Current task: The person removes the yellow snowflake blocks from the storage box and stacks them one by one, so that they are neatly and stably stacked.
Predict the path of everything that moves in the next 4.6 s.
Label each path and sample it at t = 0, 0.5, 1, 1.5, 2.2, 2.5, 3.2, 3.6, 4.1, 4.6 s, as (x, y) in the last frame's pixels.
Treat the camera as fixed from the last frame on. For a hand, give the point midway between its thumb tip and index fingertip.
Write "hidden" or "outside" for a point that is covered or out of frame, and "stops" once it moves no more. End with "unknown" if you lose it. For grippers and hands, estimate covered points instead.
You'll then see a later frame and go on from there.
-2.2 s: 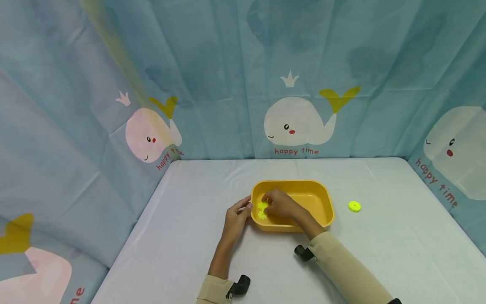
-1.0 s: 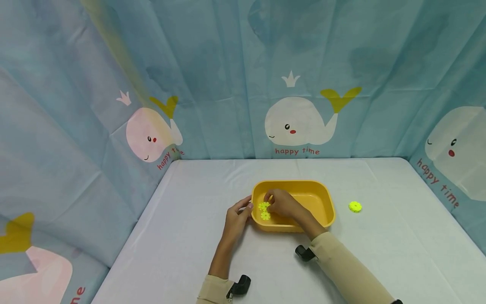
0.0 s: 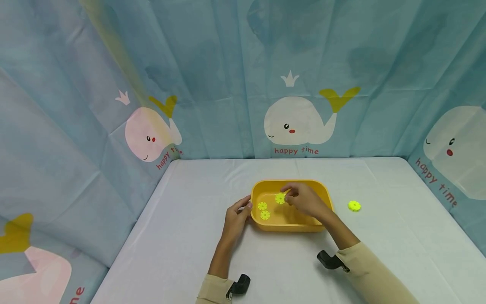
yellow snowflake block: (280, 198) (305, 194) (329, 191) (348, 193) (356, 201) stops
right hand: (279, 197) (305, 192) (330, 189) (350, 191) (361, 200) (360, 202) (358, 204) (358, 202) (347, 191) (331, 189)

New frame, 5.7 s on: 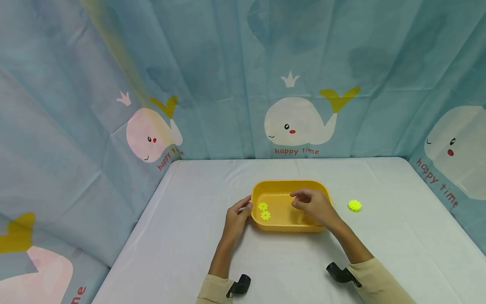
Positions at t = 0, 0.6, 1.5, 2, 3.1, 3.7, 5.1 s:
yellow snowflake block: (265, 215) (265, 215) (265, 216) (266, 218) (270, 217) (278, 211) (329, 195)
right hand: (288, 201) (271, 208) (262, 218) (263, 219) (266, 219) (277, 211) (330, 193)

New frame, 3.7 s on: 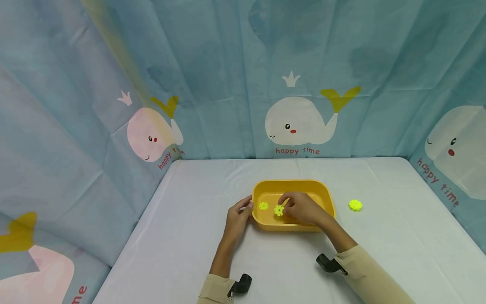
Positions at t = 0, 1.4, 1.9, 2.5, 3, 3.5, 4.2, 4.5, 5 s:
yellow snowflake block: (279, 210) (330, 194) (346, 195) (356, 197) (358, 201) (356, 203) stops
right hand: (278, 211) (331, 193) (348, 193) (361, 196) (363, 200) (362, 203) (361, 203) (363, 202) (356, 191)

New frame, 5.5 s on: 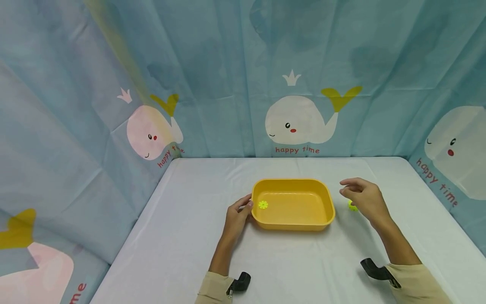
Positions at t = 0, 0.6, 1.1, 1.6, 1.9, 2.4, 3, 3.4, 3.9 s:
right hand: (338, 186) (314, 189) (293, 189) (277, 194) (269, 198) (260, 204) (259, 210) stops

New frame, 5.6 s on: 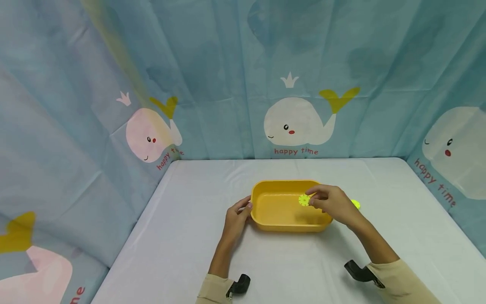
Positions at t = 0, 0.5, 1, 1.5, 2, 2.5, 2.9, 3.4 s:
yellow snowflake block: (305, 200) (324, 196) (341, 196) (350, 197) (355, 199) (355, 202) stops
right hand: (304, 200) (324, 195) (342, 195) (353, 195) (359, 198) (359, 201) stops

